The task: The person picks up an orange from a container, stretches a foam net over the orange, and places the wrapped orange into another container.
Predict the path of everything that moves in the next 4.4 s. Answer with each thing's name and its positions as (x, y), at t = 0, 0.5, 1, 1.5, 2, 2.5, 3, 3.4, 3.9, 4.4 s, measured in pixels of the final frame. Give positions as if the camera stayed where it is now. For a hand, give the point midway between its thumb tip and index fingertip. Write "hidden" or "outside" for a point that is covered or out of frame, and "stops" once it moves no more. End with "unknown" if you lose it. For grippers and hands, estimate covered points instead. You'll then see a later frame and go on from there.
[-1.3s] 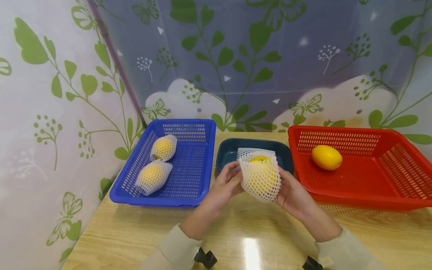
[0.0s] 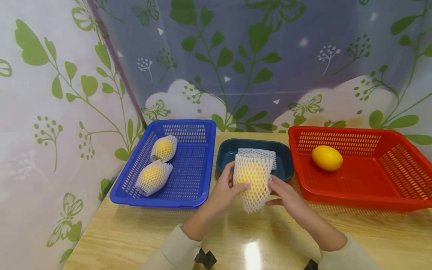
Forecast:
yellow orange: (252, 181) (255, 185) (257, 188) (258, 192) (256, 191) (257, 195) (258, 196) (259, 195) (259, 197) (258, 200)
white foam net sleeve: (253, 184) (256, 187) (258, 189) (258, 192) (257, 191) (258, 193) (259, 195) (259, 195) (259, 196) (258, 198)
left hand: (244, 170) (246, 174) (245, 177) (246, 181) (247, 181) (250, 181) (251, 184) (251, 183) (249, 186) (247, 185)
right hand: (262, 174) (261, 175) (262, 177) (263, 180) (262, 179) (261, 183) (263, 186) (263, 183) stops

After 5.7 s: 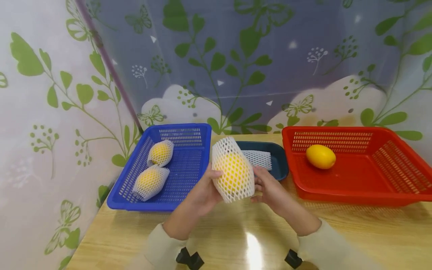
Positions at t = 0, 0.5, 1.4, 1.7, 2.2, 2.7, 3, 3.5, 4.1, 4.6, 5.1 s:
yellow orange: (233, 172) (179, 136) (173, 141) (181, 145) (187, 158) (187, 158) (186, 157) (184, 158) stops
white foam net sleeve: (232, 170) (179, 134) (173, 138) (183, 144) (190, 157) (189, 157) (189, 157) (187, 157) stops
left hand: (225, 162) (177, 130) (172, 134) (182, 138) (191, 148) (190, 148) (191, 148) (191, 143) (199, 132) (216, 131) (264, 148)
right hand: (248, 167) (214, 176) (194, 185) (190, 188) (190, 192) (189, 194) (189, 194) (191, 194) (219, 180) (257, 160) (287, 135)

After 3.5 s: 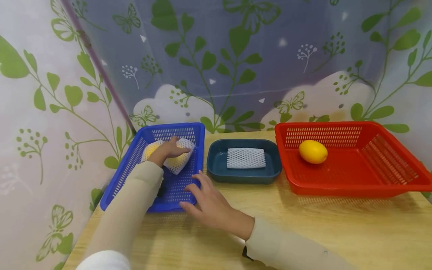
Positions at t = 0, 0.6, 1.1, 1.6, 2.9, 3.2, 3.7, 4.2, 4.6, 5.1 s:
yellow orange: (313, 151) (313, 151) (313, 151) (313, 151) (312, 152) (312, 152) (312, 152) (312, 147) (311, 142) (296, 136)
left hand: (185, 143) (192, 132) (209, 130) (257, 145) (292, 168) (293, 170) unknown
right hand: (186, 193) (214, 179) (251, 157) (279, 132) (296, 146) unknown

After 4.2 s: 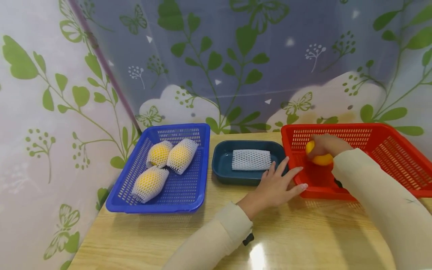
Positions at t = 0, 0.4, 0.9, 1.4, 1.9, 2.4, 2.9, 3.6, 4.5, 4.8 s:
yellow orange: (320, 150) (319, 145) (304, 139) (281, 135) (259, 154) (248, 176) (246, 186) (246, 202) (247, 211) (250, 213)

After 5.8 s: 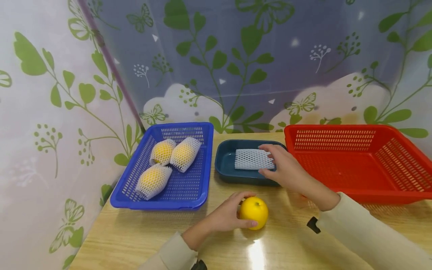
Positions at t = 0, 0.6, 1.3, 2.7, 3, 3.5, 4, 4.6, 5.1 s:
white foam net sleeve: (254, 159) (254, 159) (254, 159) (248, 157) (249, 150) (249, 148) (251, 161) (248, 162) (246, 167)
left hand: (254, 204) (256, 204) (255, 204) (255, 204) (255, 204) (253, 203) (248, 195) (233, 162) (229, 162)
right hand: (257, 159) (253, 143) (253, 144) (258, 151) (256, 144) (255, 140) (259, 151) (263, 158) (256, 163)

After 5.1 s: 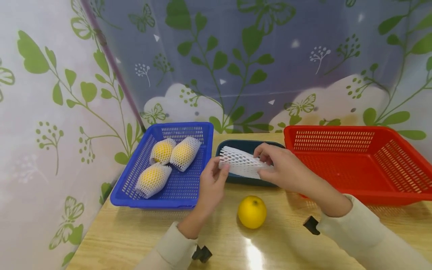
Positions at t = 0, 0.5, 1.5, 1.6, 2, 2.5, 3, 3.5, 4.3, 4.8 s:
yellow orange: (252, 212) (252, 212) (252, 212) (252, 212) (252, 212) (252, 212) (252, 212) (253, 211) (253, 210) (255, 202)
white foam net sleeve: (245, 164) (253, 177) (245, 201) (240, 201) (253, 190) (258, 199) (254, 208) (255, 209) (254, 210) (256, 199)
left hand: (228, 161) (231, 166) (240, 181) (243, 183) (239, 181) (239, 189) (239, 199) (238, 198) (240, 201) (242, 193)
right hand: (255, 162) (257, 145) (251, 174) (252, 178) (256, 181) (260, 187) (263, 198) (263, 200) (260, 197) (259, 189)

